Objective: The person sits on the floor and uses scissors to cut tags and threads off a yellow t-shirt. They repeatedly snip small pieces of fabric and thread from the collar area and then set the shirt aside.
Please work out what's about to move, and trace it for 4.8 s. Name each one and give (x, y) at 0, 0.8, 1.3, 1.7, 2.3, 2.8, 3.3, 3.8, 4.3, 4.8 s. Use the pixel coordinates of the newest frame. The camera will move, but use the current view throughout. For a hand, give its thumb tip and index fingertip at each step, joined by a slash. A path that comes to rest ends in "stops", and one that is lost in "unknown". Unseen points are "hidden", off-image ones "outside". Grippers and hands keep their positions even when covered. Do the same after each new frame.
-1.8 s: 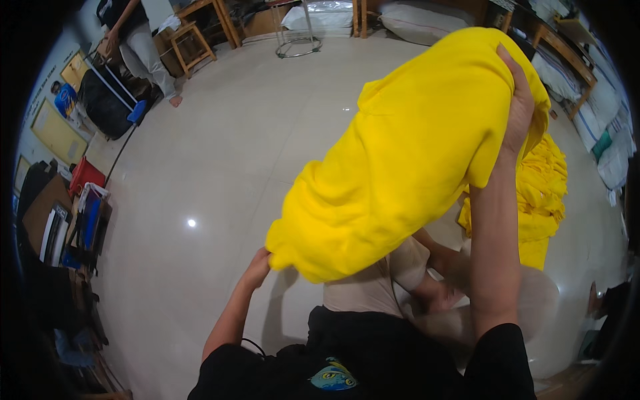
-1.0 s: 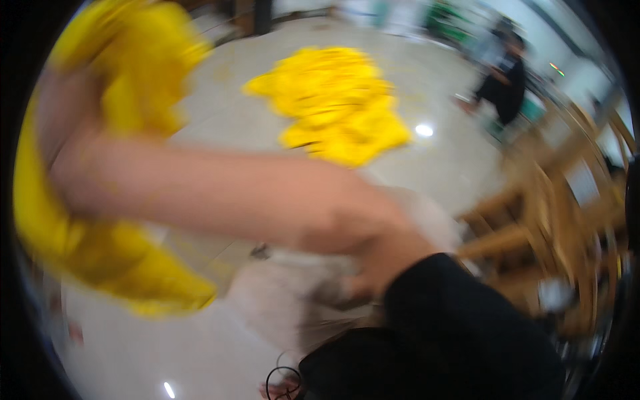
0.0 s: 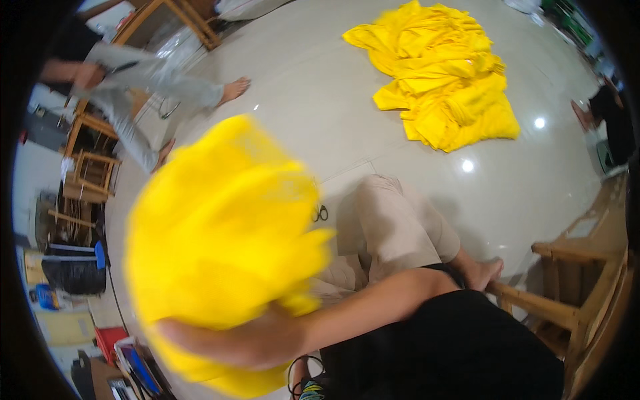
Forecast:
stack of yellow polo shirts: (228, 240) (364, 270) (363, 277) (363, 277) (363, 277) (363, 277) (363, 277) (363, 277) (353, 269) (354, 272)
black-handled scissors: (319, 213) (319, 213) (319, 213) (316, 195) (304, 217) (333, 231) (337, 234) (390, 216) (394, 268) (400, 291)
left hand: (211, 332)/(220, 312) (276, 327)/(269, 314) (265, 234)/(265, 223) (326, 205)/(313, 203) (298, 215)/(300, 223) (335, 232)/(333, 242) (337, 235)/(338, 242) (367, 312)/(371, 304) (345, 290)/(347, 291) (337, 285)/(342, 288)
right hand: (168, 362)/(154, 339) (463, 259)/(465, 248) (375, 176)/(379, 166) (344, 195)/(347, 191) (327, 231)/(328, 212) (349, 255)/(347, 233) (353, 248)/(344, 237) (386, 242)/(377, 221) (414, 281)/(399, 265) (422, 297)/(407, 287)

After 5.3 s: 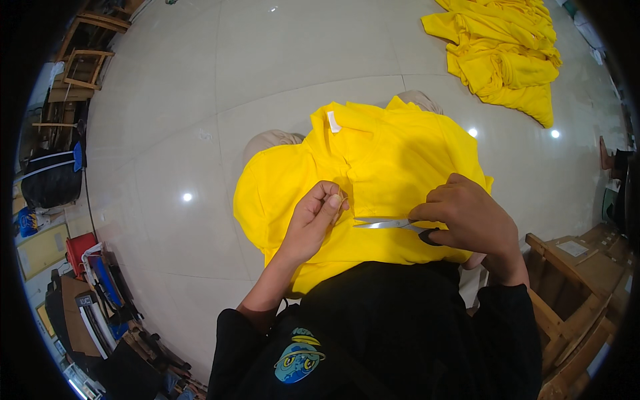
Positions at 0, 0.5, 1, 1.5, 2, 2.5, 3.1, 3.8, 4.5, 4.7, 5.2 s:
stack of yellow polo shirts: (365, 185) (368, 186) (368, 186) (368, 187) (371, 188) (369, 188) (367, 193) (372, 189) (379, 192) (380, 189) (385, 186)
black-handled scissors: (401, 223) (386, 221) (397, 221) (397, 222) (384, 218) (384, 221) (424, 165) (413, 177) (411, 224) (408, 220) (402, 214)
left hand: (337, 196)/(342, 201) (340, 199)/(343, 203) (335, 194)/(339, 199) (336, 196)/(338, 199) (344, 201)/(346, 203) (340, 193)/(341, 198) (202, 147)/(194, 136) (366, 232)/(365, 223) (357, 220)/(352, 217) (356, 215)/(354, 210) (356, 210)/(353, 205)
right hand: (429, 236)/(417, 222) (416, 234)/(401, 218) (423, 238)/(415, 222) (422, 239)/(417, 222) (416, 235)/(406, 217) (412, 234)/(404, 220) (435, 202)/(431, 170) (427, 209)/(422, 181) (439, 237)/(431, 221) (434, 234)/(430, 219) (429, 220)/(426, 214)

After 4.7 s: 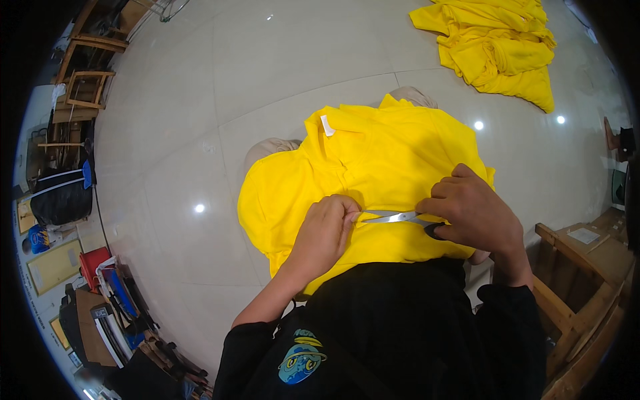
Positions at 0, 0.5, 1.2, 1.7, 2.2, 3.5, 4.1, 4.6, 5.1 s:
black-handled scissors: (406, 217) (399, 211) (411, 196) (395, 192) (396, 178) (417, 211) (398, 213) (394, 211) (390, 216)
left hand: (354, 215)/(352, 210) (353, 210)/(349, 205) (193, 155)/(198, 156) (373, 194)/(372, 168) (377, 186)/(375, 178) (356, 223)/(353, 218) (349, 218)/(347, 213) (347, 215)/(346, 212) (344, 211)/(342, 207)
right hand: (434, 230)/(427, 215) (427, 215)/(423, 210) (441, 211)/(429, 196) (428, 205)/(415, 191) (425, 194)/(414, 174) (448, 222)/(432, 205) (425, 220)/(419, 208) (420, 221)/(413, 209) (416, 223)/(408, 211)

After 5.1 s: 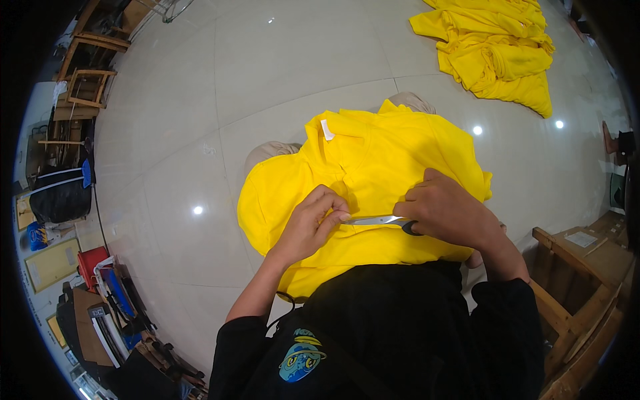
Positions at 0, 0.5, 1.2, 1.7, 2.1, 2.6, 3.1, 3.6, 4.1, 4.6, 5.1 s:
stack of yellow polo shirts: (365, 190) (360, 194) (352, 185) (367, 190) (367, 194) (356, 196) (370, 195) (365, 204) (365, 191) (366, 191) (360, 197)
black-handled scissors: (388, 220) (431, 140) (373, 152) (450, 161) (444, 169) (361, 167) (385, 167) (394, 193) (383, 199) (382, 201) (391, 178)
left hand: (343, 216)/(341, 212) (230, 154)/(228, 147) (394, 228)/(397, 204) (354, 226)/(357, 213) (369, 241)/(368, 236) (370, 237)/(368, 232) (362, 202)/(352, 201) (345, 196)/(341, 202) (345, 195)/(339, 195) (347, 194)/(340, 195) (194, 149)/(193, 149)
right hand: (414, 227)/(406, 216) (433, 175)/(437, 141) (373, 186)/(383, 151) (433, 174)/(451, 165) (432, 184)/(448, 176) (364, 203)/(366, 168) (376, 198)/(384, 173) (421, 203)/(413, 189) (405, 197)/(400, 194) (403, 196)/(400, 196) (418, 193)/(411, 177)

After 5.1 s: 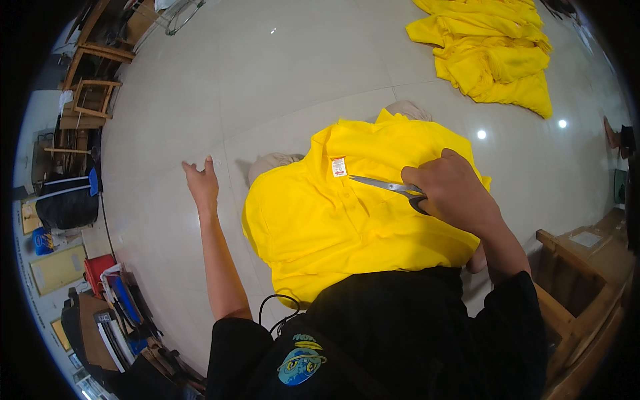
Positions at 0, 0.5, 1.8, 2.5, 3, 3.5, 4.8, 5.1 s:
black-handled scissors: (393, 186) (392, 180) (380, 181) (371, 178) (370, 178) (367, 177) (409, 139) (425, 172)
left hand: (204, 155)/(203, 156) (351, 193)/(345, 185) (331, 171)/(328, 172) (326, 164)/(323, 168) (327, 166)/(324, 170) (327, 165)/(324, 169) (311, 165)/(309, 159) (318, 221)/(325, 213)
right hand: (420, 200)/(413, 185) (411, 195)/(411, 181) (396, 179)/(401, 181) (389, 177)/(388, 173) (386, 175)/(386, 172) (385, 178)/(385, 174) (407, 155)/(417, 141) (426, 185)/(432, 170)

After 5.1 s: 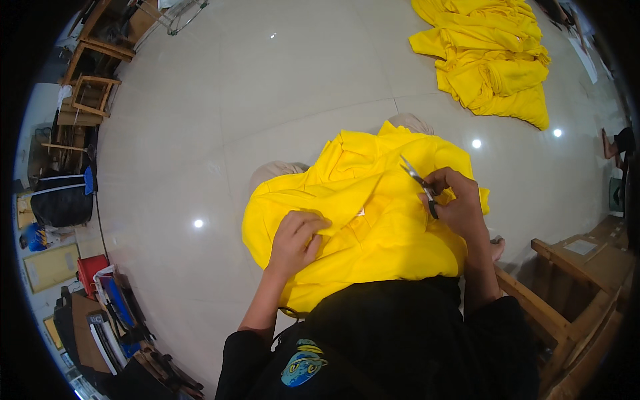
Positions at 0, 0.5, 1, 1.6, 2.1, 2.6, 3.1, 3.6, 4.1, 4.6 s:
black-handled scissors: (422, 183) (426, 182) (396, 225) (397, 230) (397, 231) (417, 220) (413, 243) (412, 241) (411, 197) (409, 175)
left hand: (316, 233)/(323, 224) (326, 252)/(332, 246) (290, 213)/(289, 206) (234, 164)/(235, 163) (284, 172)/(283, 170) (260, 171)/(256, 160) (358, 194)/(355, 183) (324, 170)/(320, 172) (353, 184)/(340, 174) (362, 237)/(356, 219)
right hand: (423, 196)/(429, 181) (418, 192)/(421, 164) (411, 235)/(400, 218) (411, 242)/(403, 224) (412, 242)/(403, 225) (429, 234)/(424, 214) (431, 252)/(421, 236) (430, 252)/(420, 235) (417, 213)/(414, 194) (411, 204)/(409, 172)

